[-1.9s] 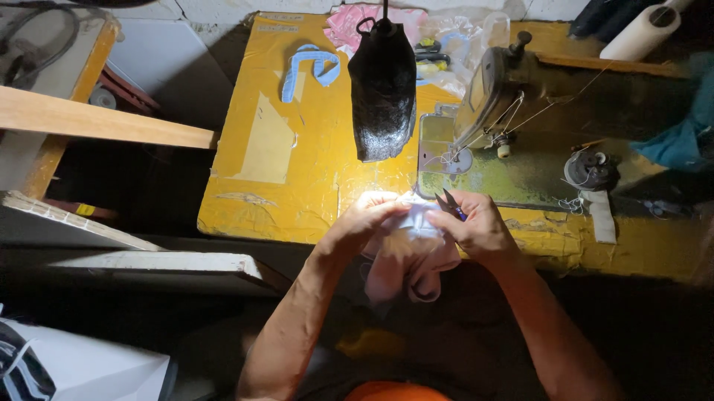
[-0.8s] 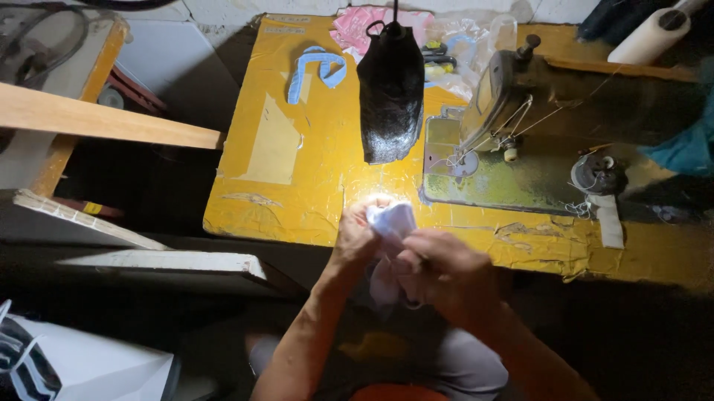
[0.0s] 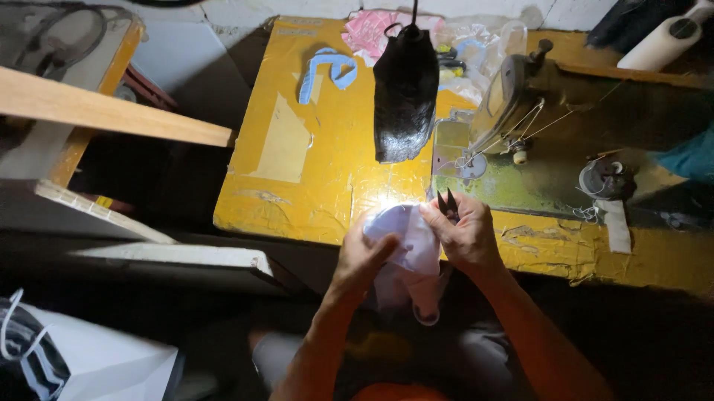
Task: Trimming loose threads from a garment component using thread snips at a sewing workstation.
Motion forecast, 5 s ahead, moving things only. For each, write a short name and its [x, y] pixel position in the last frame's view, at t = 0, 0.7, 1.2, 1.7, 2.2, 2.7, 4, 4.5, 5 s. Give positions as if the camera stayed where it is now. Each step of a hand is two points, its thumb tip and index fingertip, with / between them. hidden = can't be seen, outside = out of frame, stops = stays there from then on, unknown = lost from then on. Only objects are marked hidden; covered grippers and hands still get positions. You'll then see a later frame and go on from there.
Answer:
white fabric garment piece: [409, 254] [434, 245] [427, 244] [421, 248] [411, 248] [413, 248] [409, 238] [403, 233] [412, 251]
dark thread snips: [450, 207] [491, 209] [487, 214] [488, 207] [439, 224] [442, 223] [446, 216] [463, 201] [457, 233]
left hand: [403, 240]/[396, 214] [396, 193]/[399, 188] [403, 194]/[403, 189] [409, 195]/[409, 193] [414, 200]/[415, 206] [417, 201]/[417, 209] [406, 192]/[399, 191] [397, 185]/[397, 176] [398, 216]/[401, 217]
right hand: [418, 207]/[424, 218] [457, 211]/[462, 216] [451, 213]/[457, 204] [466, 197]/[467, 212] [429, 220]/[431, 228] [431, 218]/[429, 229] [428, 213]/[432, 220] [433, 216]/[440, 221] [424, 236]/[428, 216]

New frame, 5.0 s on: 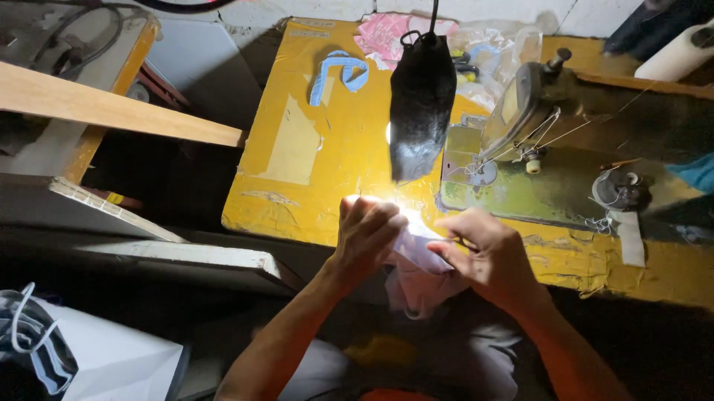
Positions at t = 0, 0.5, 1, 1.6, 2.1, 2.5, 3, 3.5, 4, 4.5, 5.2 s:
white fabric garment piece: [417, 258] [410, 266] [411, 269] [410, 267] [400, 263] [404, 255] [403, 254] [402, 258] [391, 257] [395, 256] [398, 251]
dark thread snips: [463, 242] [437, 236] [442, 235] [441, 235] [441, 235] [441, 235] [465, 240] [450, 229] [476, 228] [453, 224] [435, 217]
left hand: [404, 223]/[407, 224] [400, 236]/[399, 242] [397, 239]/[392, 243] [389, 237]/[387, 243] [376, 235]/[374, 232] [371, 251]/[364, 235] [399, 231]/[400, 230] [406, 232]/[409, 232] [371, 215]/[384, 223] [389, 221]/[392, 224] [406, 226]/[404, 237]
right hand: [430, 244]/[434, 224] [419, 241]/[424, 234] [418, 234]/[422, 231] [426, 223]/[424, 225] [436, 224]/[438, 221] [431, 227]/[423, 218] [429, 244]/[432, 228] [424, 221]/[425, 223] [453, 221]/[453, 226] [428, 214]/[427, 220] [407, 214]/[410, 225]

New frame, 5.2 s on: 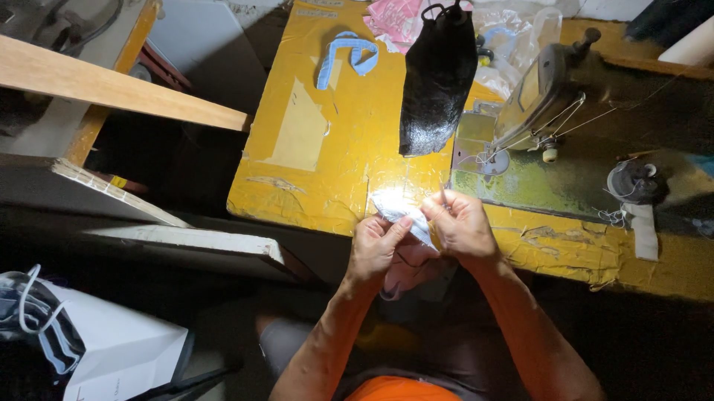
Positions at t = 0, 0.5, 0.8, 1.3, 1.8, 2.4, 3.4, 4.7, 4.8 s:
dark thread snips: [448, 206] [448, 219] [449, 224] [443, 203] [437, 226] stops
right hand: [419, 202]/[422, 214] [420, 233]/[435, 211] [420, 228]/[428, 210] [435, 205]/[443, 222] [424, 227]/[430, 228] [427, 227]/[430, 228] [433, 221]/[431, 228] [426, 229]/[428, 233] [426, 226]/[427, 231]

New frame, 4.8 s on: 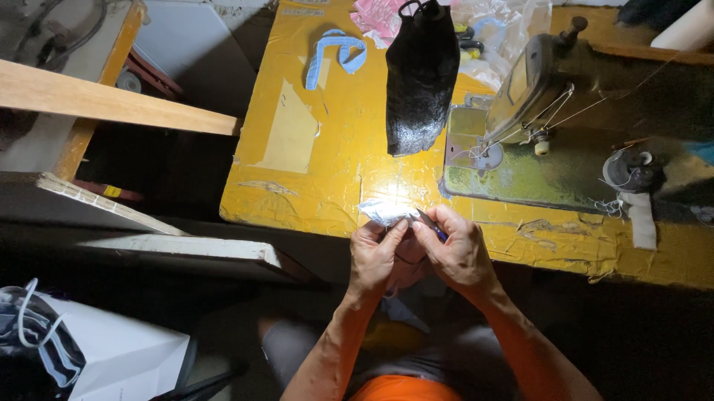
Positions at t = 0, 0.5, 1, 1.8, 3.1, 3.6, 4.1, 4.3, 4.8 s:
dark thread snips: [432, 225] [441, 224] [428, 224] [429, 216] [438, 208] [452, 219] [449, 222] [436, 212] [442, 229]
left hand: [407, 221]/[407, 217] [407, 221]/[406, 216] [413, 224]/[413, 217] [408, 221]/[410, 216] [400, 200]/[403, 210] [395, 198]/[400, 208] [385, 191]/[395, 202] [389, 193]/[399, 206] [368, 184]/[378, 192]
right hand: [418, 225]/[420, 229] [424, 219]/[421, 225] [413, 222]/[417, 215] [417, 218]/[427, 210] [425, 214]/[428, 218] [433, 209]/[425, 207] [420, 214]/[427, 223] [424, 219]/[420, 222] [418, 220]/[417, 225]

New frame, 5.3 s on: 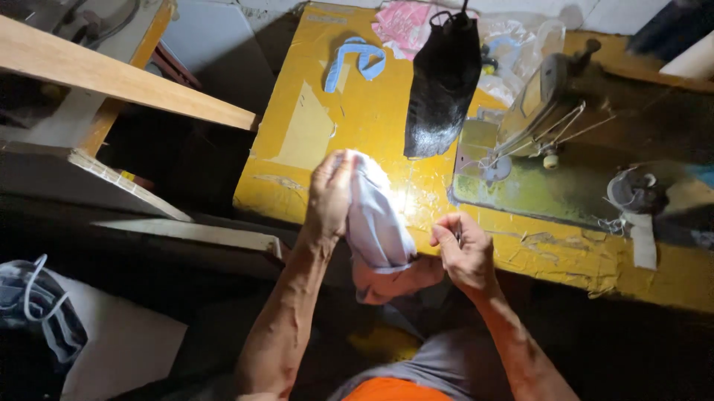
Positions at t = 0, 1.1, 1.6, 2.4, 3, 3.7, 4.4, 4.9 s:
white fabric garment piece: [377, 229] [414, 259] [408, 267] [407, 262] [401, 255] [393, 253] [392, 256] [391, 249]
dark thread snips: [459, 235] [488, 231] [440, 220] [451, 225] [446, 222] [427, 228] [413, 234] [438, 217]
left hand: [356, 153]/[369, 161] [391, 223]/[397, 225] [392, 228]/[397, 233] [384, 218]/[387, 223] [392, 206]/[397, 216] [391, 208]/[393, 214] [392, 206]/[397, 212] [384, 202]/[390, 209]
right hand: [437, 227]/[435, 232] [447, 225]/[448, 214] [411, 227]/[410, 224] [419, 219]/[420, 210] [418, 214]/[417, 209] [402, 223]/[403, 215] [408, 233]/[406, 221] [424, 220]/[421, 220]

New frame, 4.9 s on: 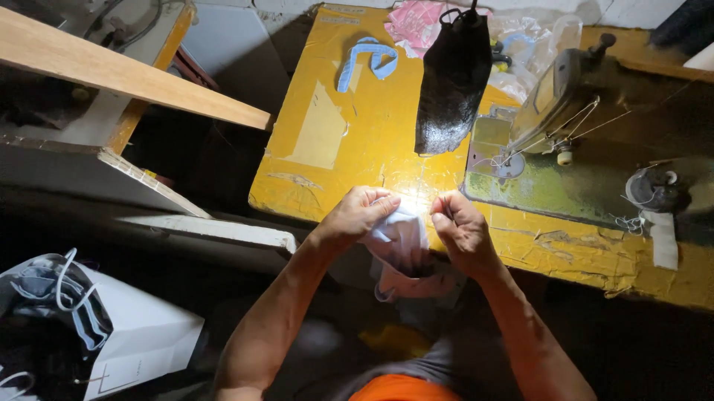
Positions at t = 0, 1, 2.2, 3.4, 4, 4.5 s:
white fabric garment piece: [403, 245] [417, 251] [424, 267] [404, 258] [396, 245] [407, 251]
dark thread snips: [450, 214] [467, 216] [455, 226] [444, 207] [449, 233] [477, 215]
left hand: [396, 199]/[403, 207] [411, 214]/[406, 204] [407, 239]/[404, 237] [390, 226]/[390, 229] [386, 199]/[382, 205] [395, 219]/[396, 230]
right hand: [436, 217]/[433, 217] [437, 211]/[441, 214] [423, 228]/[422, 219] [416, 204]/[415, 205] [424, 230]/[426, 220] [454, 216]/[448, 219]

